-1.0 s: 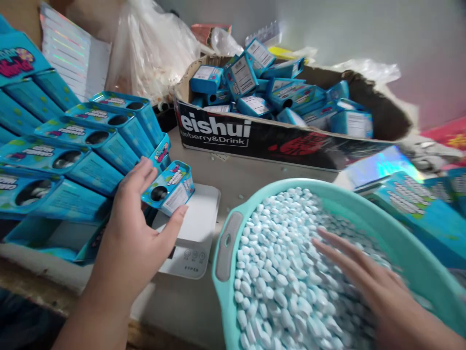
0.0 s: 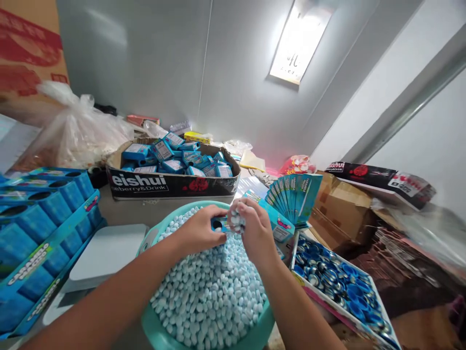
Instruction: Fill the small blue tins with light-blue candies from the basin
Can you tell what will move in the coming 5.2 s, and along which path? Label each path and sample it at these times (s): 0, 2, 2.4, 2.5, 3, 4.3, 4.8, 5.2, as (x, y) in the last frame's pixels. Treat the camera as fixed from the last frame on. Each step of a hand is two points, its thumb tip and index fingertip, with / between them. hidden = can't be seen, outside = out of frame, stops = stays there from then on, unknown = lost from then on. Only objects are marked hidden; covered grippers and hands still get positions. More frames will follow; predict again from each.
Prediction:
small blue candy tin: (221, 225) (220, 221) (220, 220) (220, 219) (211, 225) (113, 230) stops
handful of light-blue candies: (236, 219) (219, 206) hidden hidden hidden hidden hidden hidden
left hand: (226, 236)/(232, 218) (220, 237)/(216, 226) unknown
right hand: (236, 205)/(232, 212) (220, 194)/(203, 195) (216, 201)/(202, 192) (222, 201)/(213, 189) (213, 213)/(209, 215) (164, 259)/(163, 258) (184, 259)/(188, 264) unknown

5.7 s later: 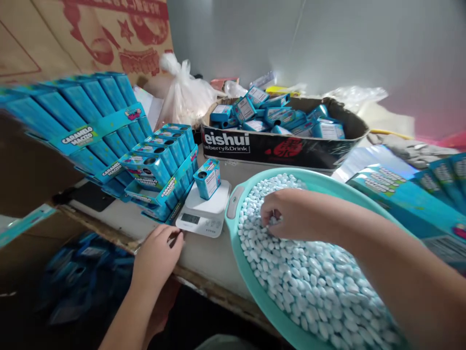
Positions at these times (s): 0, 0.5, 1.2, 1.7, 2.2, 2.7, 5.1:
small blue candy tin: (208, 179) (208, 179) (206, 178) (244, 177) (232, 166) (220, 167) (203, 182)
left hand: (179, 234)/(180, 235) (182, 234)/(180, 234) (212, 177)/(188, 153) (243, 184)/(266, 170) (235, 179)/(254, 165) (222, 179)/(243, 175) (170, 195)/(160, 197)
right hand: (275, 230)/(266, 229) (262, 217)/(258, 211) (272, 199)/(273, 199) (273, 195)/(275, 197) (274, 196)/(272, 195) (275, 195)/(273, 194) (256, 171)/(251, 175)

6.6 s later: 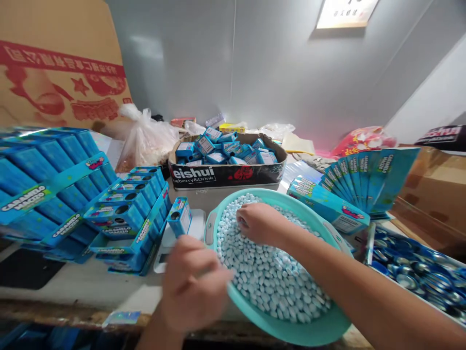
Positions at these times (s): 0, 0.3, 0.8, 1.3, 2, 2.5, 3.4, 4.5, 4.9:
left hand: (239, 268)/(244, 281) (263, 290)/(264, 286) (264, 263)/(266, 267) (208, 230)/(219, 226) (177, 215)/(180, 213) (288, 289)/(278, 267) (225, 242)/(229, 238) (176, 213)/(177, 214) (299, 287)/(293, 267)
right hand: (244, 222)/(245, 228) (248, 222)/(247, 227) (252, 223)/(250, 225) (250, 221)/(248, 225) (254, 217)/(247, 216) (253, 217)/(249, 214) (255, 219)/(248, 217) (255, 221)/(248, 217) (256, 229)/(249, 222)

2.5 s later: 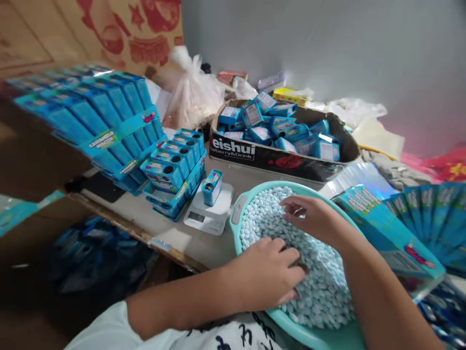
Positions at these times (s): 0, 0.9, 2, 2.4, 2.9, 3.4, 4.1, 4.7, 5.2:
small blue candy tin: (213, 187) (213, 187) (213, 187) (213, 187) (213, 187) (213, 187) (213, 188) (200, 194) (169, 197)
left hand: (301, 295)/(297, 272) (253, 234)/(257, 231) (210, 188)/(209, 188) (316, 302)/(315, 282) (305, 293)/(302, 292) (243, 216)/(251, 210) (215, 198)/(218, 177) (219, 203)/(206, 160) unknown
right hand: (284, 215)/(279, 210) (285, 217)/(278, 213) (286, 220)/(279, 213) (283, 227)/(277, 218) (289, 227)/(281, 224) (287, 226)/(281, 222) (288, 227)/(280, 218) (285, 227)/(278, 218) (280, 224)/(277, 216)

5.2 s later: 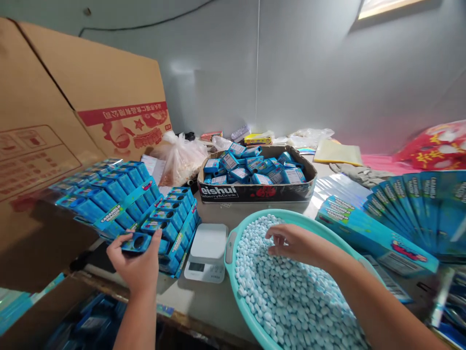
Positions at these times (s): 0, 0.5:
small blue candy tin: (168, 248) (142, 256)
right hand: (271, 253)/(268, 245) (267, 245)/(268, 242)

